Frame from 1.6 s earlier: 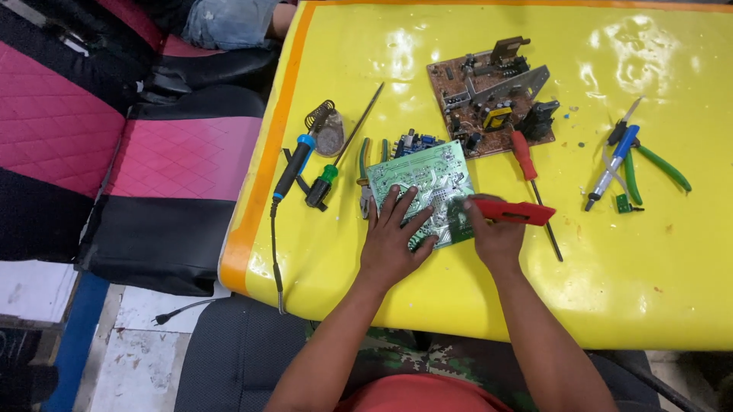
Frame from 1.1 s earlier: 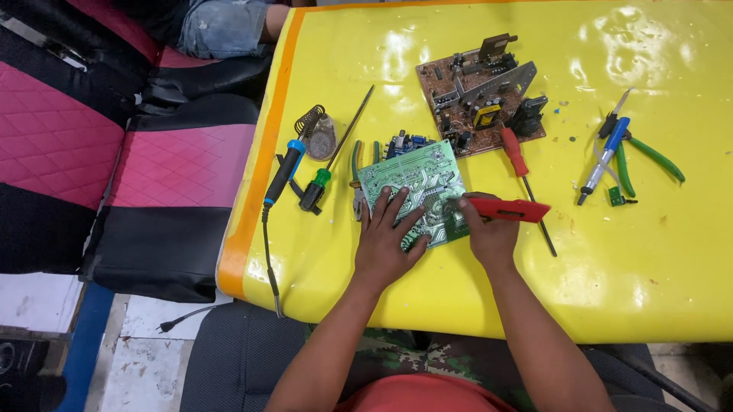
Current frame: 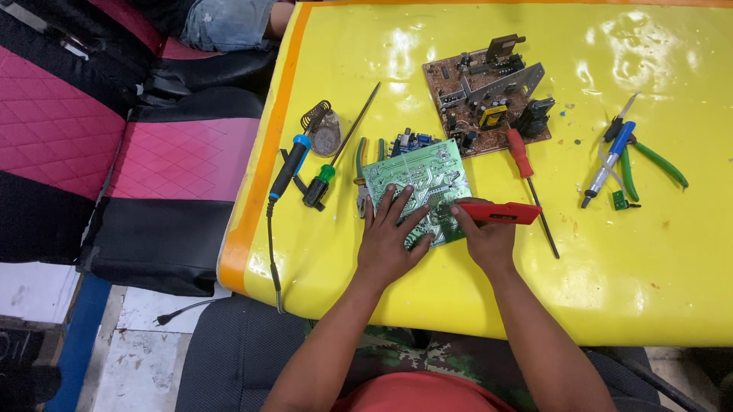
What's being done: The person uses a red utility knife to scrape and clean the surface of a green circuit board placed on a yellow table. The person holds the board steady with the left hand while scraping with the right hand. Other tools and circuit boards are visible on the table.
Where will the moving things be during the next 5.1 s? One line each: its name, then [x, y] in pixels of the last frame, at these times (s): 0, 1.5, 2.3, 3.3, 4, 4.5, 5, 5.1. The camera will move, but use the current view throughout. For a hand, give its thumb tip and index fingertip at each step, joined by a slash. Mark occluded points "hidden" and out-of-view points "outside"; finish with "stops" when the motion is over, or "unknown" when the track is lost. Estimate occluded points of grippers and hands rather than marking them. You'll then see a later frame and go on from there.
left hand: [432, 235]/[430, 208] [432, 235]/[430, 209] [432, 235]/[429, 209] [431, 236]/[416, 192] stops

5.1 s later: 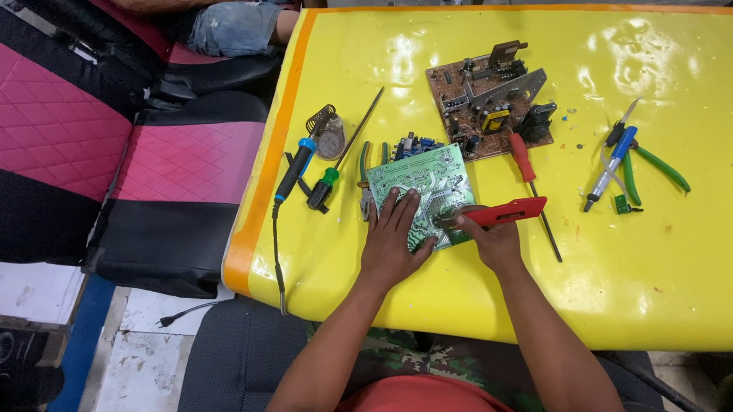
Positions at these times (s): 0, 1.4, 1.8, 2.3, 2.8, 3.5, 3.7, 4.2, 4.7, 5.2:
red utility knife: [499, 213] [501, 212] [501, 213] [490, 230] [480, 238] [484, 240] [480, 237] [500, 221] [493, 230] [494, 229]
right hand: [457, 222]/[459, 213] [461, 219]/[464, 212] [461, 220]/[463, 213] [449, 228]/[450, 222] [449, 237]/[445, 228] [450, 231]/[450, 224] [447, 231]/[447, 226] [454, 222]/[458, 215] [453, 226]/[452, 218] [453, 227]/[459, 216]

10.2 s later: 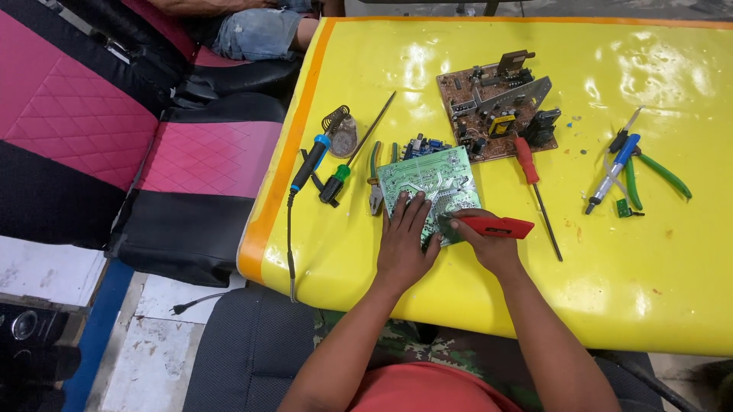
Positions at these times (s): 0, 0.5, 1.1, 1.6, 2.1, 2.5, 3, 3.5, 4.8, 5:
red utility knife: [491, 227] [490, 227] [488, 227] [488, 225] [488, 225] [489, 222] [489, 219] [492, 219] [514, 213] [513, 212]
left hand: [437, 234]/[430, 202] [437, 234]/[430, 202] [437, 234]/[430, 202] [437, 234]/[430, 202] [436, 234]/[431, 202] [437, 235]/[430, 203] [437, 234]/[431, 202] [437, 233]/[430, 203] [440, 234]/[441, 221] [440, 235]/[441, 224]
right hand: [453, 225]/[455, 218] [453, 229]/[453, 219] [450, 227]/[450, 218] [451, 225]/[451, 215] [451, 226]/[451, 216] [451, 225]/[451, 218] [453, 223]/[452, 216] [455, 220]/[454, 215] [482, 205]/[477, 200] [481, 205]/[477, 201]

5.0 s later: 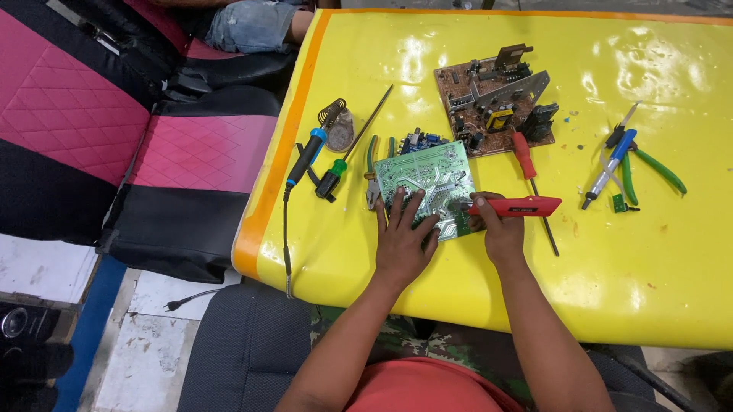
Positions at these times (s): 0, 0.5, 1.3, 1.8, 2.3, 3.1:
red utility knife: [511, 207] [501, 211] [485, 216] [487, 216] [489, 215] [492, 210]
left hand: [438, 230]/[439, 218] [437, 228]/[428, 198] [436, 228]/[420, 194] stops
right hand: [479, 200]/[474, 196] [464, 209]/[465, 201] [450, 218]/[449, 210] [451, 218]/[450, 210] [452, 216]/[452, 209] [457, 215]/[457, 210]

